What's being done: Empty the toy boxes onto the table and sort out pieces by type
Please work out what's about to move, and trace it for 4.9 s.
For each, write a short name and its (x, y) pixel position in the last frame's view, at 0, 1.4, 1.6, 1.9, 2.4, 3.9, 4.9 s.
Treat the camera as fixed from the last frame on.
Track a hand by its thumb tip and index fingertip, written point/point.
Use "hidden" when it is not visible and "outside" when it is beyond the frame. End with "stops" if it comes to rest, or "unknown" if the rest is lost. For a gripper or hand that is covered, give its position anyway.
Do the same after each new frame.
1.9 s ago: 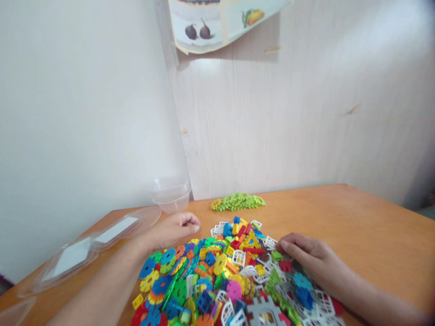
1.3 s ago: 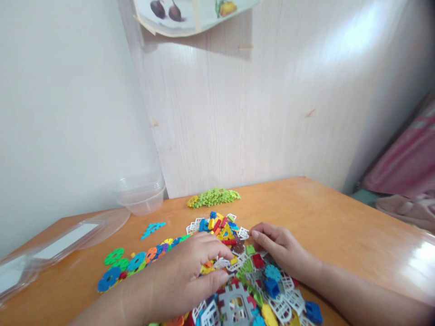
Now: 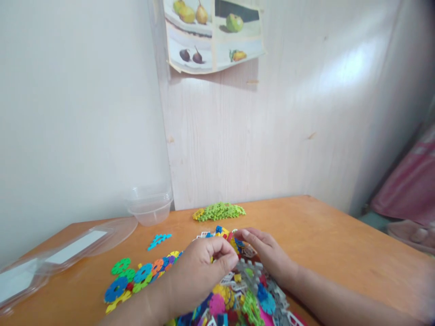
pile of colorful plastic toy pieces: (221, 290) (221, 290) (221, 290) (221, 290) (221, 290) (221, 290) outside
gray triangular toy piece: hidden (161, 241) (160, 239) (159, 231) (164, 228) (165, 234) (165, 234)
left hand: (238, 258)/(235, 272) (155, 251)/(157, 242) (156, 243)/(155, 241) (160, 235)/(156, 239) (162, 237)/(159, 238) outside/(43, 312) (130, 257)/(142, 259)
right hand: (243, 232)/(236, 242) (238, 235)/(235, 249) (238, 236)/(236, 250) stops

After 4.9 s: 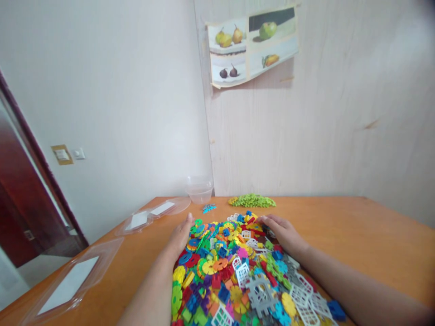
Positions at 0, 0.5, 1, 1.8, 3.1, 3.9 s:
green triangular toy piece: (272, 262) (272, 262) (273, 260) (263, 223) (209, 210) (209, 210)
right hand: (262, 217)/(262, 227) (270, 209)/(265, 217) (286, 285)/(267, 256) (266, 224)/(267, 221) (216, 197)/(216, 198) (289, 263)/(288, 247)

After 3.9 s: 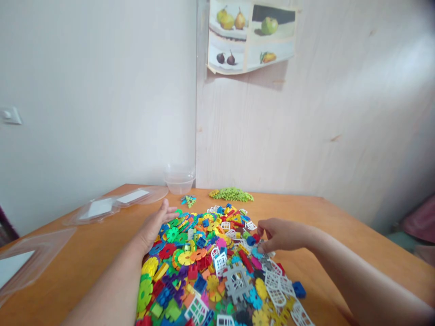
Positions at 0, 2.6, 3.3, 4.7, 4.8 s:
gray triangular toy piece: (262, 246) (193, 200) stops
left hand: (167, 202)/(179, 211) (178, 208)/(189, 213) (176, 202)/(189, 211) (168, 200)/(186, 208) (169, 200)/(187, 208)
right hand: (262, 252)/(262, 238) (192, 191)/(192, 192) (245, 208)/(244, 208) (240, 209)/(243, 211) (242, 205)/(245, 206)

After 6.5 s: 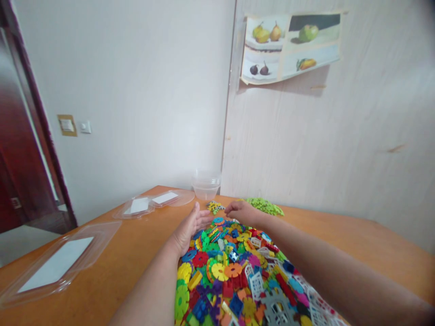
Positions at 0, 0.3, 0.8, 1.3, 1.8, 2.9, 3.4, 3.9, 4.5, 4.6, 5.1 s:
pile of colorful plastic toy pieces: (238, 274) (238, 274) (238, 274) (257, 304) outside outside outside (262, 310) (270, 302) (274, 300) (271, 306)
left hand: (196, 204)/(212, 213) (197, 204)/(211, 212) (199, 204)/(212, 213) (201, 204)/(212, 213) (202, 205)/(211, 214) (181, 203)/(193, 211) (185, 204)/(195, 213) (186, 203)/(196, 212) (203, 205)/(211, 216) (204, 205)/(211, 216) (196, 203)/(206, 214)
right hand: (228, 218)/(225, 215) (216, 241)/(208, 231) (218, 239)/(212, 233) (261, 242)/(249, 245) (315, 253)/(308, 255) (312, 253)/(309, 258) outside outside outside outside/(221, 314) (252, 278)/(245, 272)

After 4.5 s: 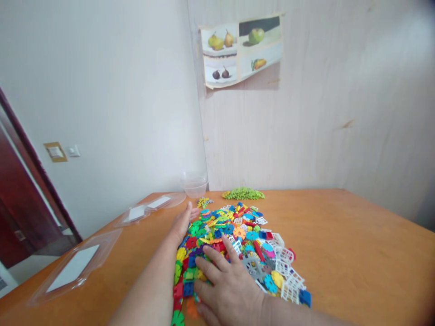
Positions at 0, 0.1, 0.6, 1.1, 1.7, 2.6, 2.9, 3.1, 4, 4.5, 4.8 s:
purple triangular toy piece: hidden hidden hidden hidden (215, 224) (229, 218) (228, 212) (229, 200) (205, 199) stops
right hand: (198, 313)/(197, 288) (205, 297)/(205, 278) (226, 248)/(223, 246) (207, 277)/(201, 255) (209, 230)/(208, 215) (227, 204)/(221, 209) (222, 199)/(219, 208) (222, 193)/(224, 201) (204, 190)/(206, 191) unknown

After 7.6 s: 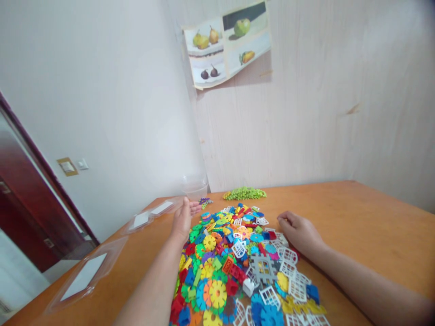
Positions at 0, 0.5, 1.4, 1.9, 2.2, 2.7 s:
small gray toy piece: hidden hidden hidden (266, 270) (262, 264) (224, 192)
left hand: (186, 198)/(199, 205) (190, 185)/(202, 192) (185, 231)/(188, 228) (262, 287)/(275, 259) (260, 278)/(273, 256) (227, 197)/(226, 192)

